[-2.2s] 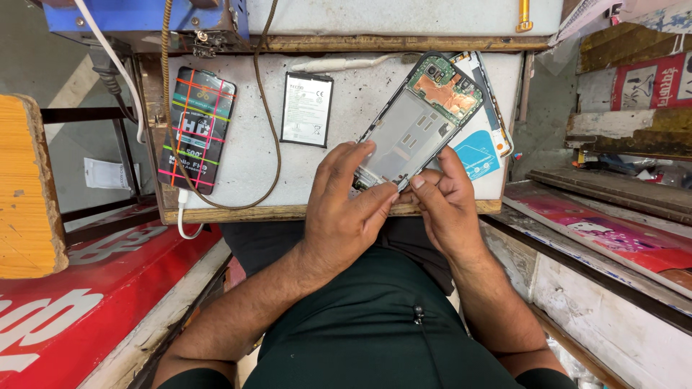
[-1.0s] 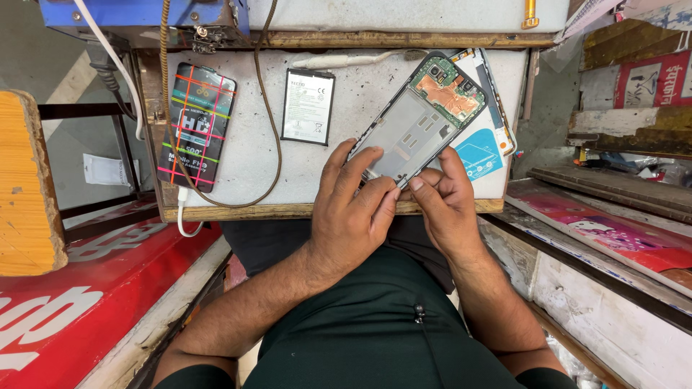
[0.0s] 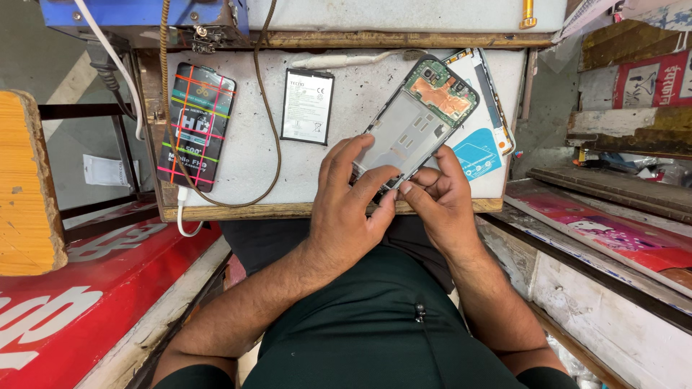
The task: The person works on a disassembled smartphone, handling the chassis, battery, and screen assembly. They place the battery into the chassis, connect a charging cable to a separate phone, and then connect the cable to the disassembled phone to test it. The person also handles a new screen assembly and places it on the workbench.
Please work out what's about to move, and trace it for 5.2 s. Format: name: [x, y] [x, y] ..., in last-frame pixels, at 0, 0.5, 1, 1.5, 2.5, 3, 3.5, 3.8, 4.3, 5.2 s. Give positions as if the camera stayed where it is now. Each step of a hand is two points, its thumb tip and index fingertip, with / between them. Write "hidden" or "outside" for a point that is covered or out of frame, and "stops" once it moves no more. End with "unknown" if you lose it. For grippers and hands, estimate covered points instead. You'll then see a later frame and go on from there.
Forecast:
open smartphone chassis: [414, 126] [407, 131] [404, 135] [401, 135] [373, 153] [362, 169] [362, 169] [359, 171] [361, 168] [355, 165]
left hand: [394, 196]/[394, 169] [394, 193]/[367, 129] [392, 196]/[368, 130] [389, 195]/[391, 172] [388, 189]/[347, 112] [384, 191]/[339, 109] [386, 191]/[343, 113] [382, 181]/[336, 112] [386, 178]/[343, 114] [381, 159]/[341, 113]
right hand: [406, 184]/[415, 144] [410, 180]/[411, 150] [406, 179]/[403, 158] [414, 175]/[401, 158] [396, 191]/[382, 185] [381, 212]/[383, 200] [379, 214]/[385, 204] [378, 214]/[380, 199] [376, 212]/[381, 197] [373, 209]/[376, 192]

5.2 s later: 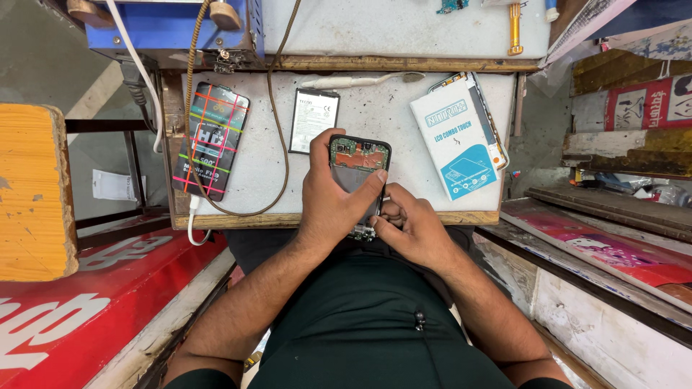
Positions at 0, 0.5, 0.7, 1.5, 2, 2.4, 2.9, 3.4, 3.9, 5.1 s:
open smartphone chassis: [358, 178] [368, 158] [372, 148] [367, 140] stops
left hand: [383, 173]/[345, 130] [360, 196]/[327, 135] [366, 216]/[343, 154] [343, 20]/outside outside outside unknown
right hand: [374, 222]/[377, 206] [377, 192]/[372, 165] [377, 180]/[373, 155] [391, 184]/[383, 169] [391, 185]/[383, 172] [391, 186]/[382, 173] stops

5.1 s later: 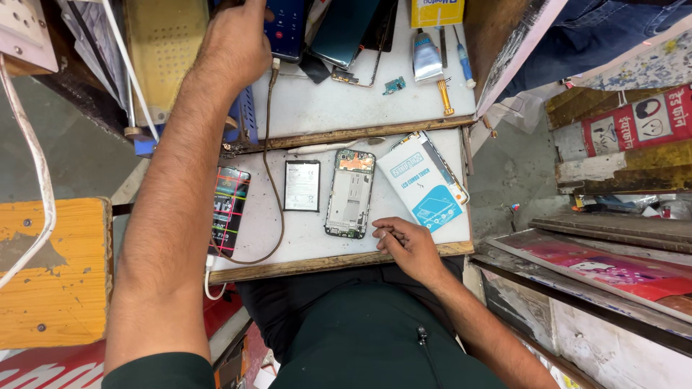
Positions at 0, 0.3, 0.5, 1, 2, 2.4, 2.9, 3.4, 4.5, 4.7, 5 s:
dark blue smartphone: [284, 25] [284, 25] [284, 25] [294, 23] [325, 54] [321, 60] stops
left hand: [253, 35]/outside [254, 44]/outside [254, 41]/[267, 7] [312, 50]/[276, 4] [338, 96]/[293, 28] [315, 107]/[282, 62] [322, 120]/[292, 76] [316, 107]/[284, 68] [315, 94]/[284, 54] [301, 82]/[284, 38] [297, 61]/[285, 1]
right hand: [382, 234]/[375, 225] [383, 234]/[375, 225] [383, 234]/[376, 225] [385, 233]/[377, 224] [351, 35]/[306, 33] [353, 35]/[300, 34] [357, 36]/[301, 35] [355, 38]/[300, 35] [354, 45]/[311, 43] stops

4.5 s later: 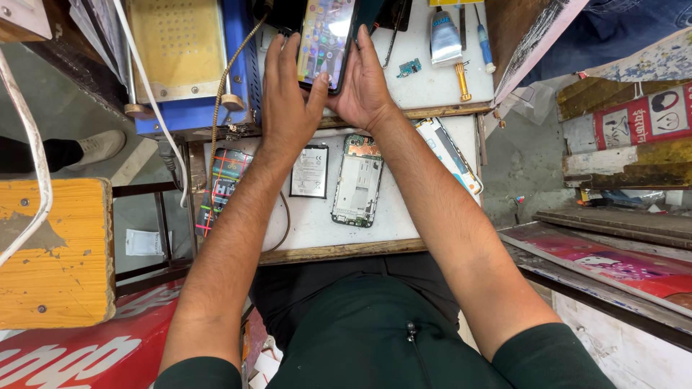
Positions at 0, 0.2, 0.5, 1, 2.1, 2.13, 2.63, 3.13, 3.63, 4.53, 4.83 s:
left hand: [323, 75]/[292, 31] [309, 61]/[293, 12] [306, 38]/outside [293, 41]/outside [312, 30]/outside [313, 29]/outside [349, 57]/outside [329, 11]/outside [328, 229]/[323, 214] [330, 222]/[329, 214] [329, 221]/[329, 213]
right hand: [366, 23]/[320, 20] [364, 23]/[321, 20] [365, 21]/[322, 20] [360, 23]/[316, 22] [359, 24]/[320, 24] [358, 24]/[320, 23] [363, 19]/[313, 20] [405, 127]/[384, 123] [444, 223]/[453, 204] [459, 180]/[463, 150] [474, 171]/[477, 160]

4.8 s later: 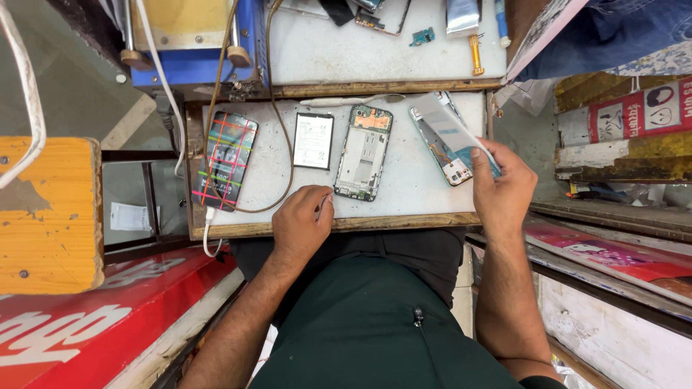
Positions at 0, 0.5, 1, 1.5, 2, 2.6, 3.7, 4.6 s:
flat phone battery: [313, 142] [313, 142] [313, 142] [314, 140] [319, 151] [340, 186] [351, 200] [372, 193]
white and blue LCD screen box: [454, 134] [375, 190] [489, 35] [435, 28] stops
left hand: [328, 197]/[328, 189] [336, 191]/[335, 181] [305, 176]/[299, 156] [330, 171]/[305, 140] [308, 157]/[299, 143] [327, 187]/[330, 190] [342, 200]/[342, 197] [339, 94]/[328, 76]
right hand: [477, 151]/[480, 141] [404, 198]/[408, 184] [507, 84]/[521, 46] [495, 71]/[506, 47] [381, 184]/[376, 168] [356, 201]/[355, 196] [363, 197]/[363, 194] [384, 188]/[383, 190]

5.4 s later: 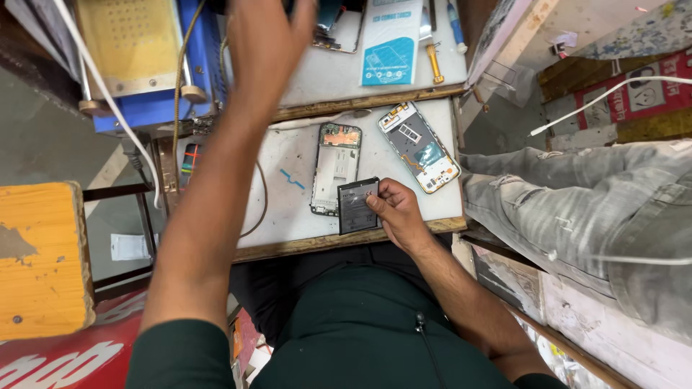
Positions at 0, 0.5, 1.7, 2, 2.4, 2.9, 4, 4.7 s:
flat phone battery: [358, 205] [344, 212] [350, 218] [351, 195] [300, 177] [310, 176] [339, 186] [336, 186]
right hand: [371, 200]/[369, 200] [356, 207]/[356, 207] [361, 206]/[357, 200] [370, 196]/[363, 185] [377, 214]/[370, 195] [355, 240]/[344, 224] [382, 201]/[378, 182] [378, 195]/[364, 172]

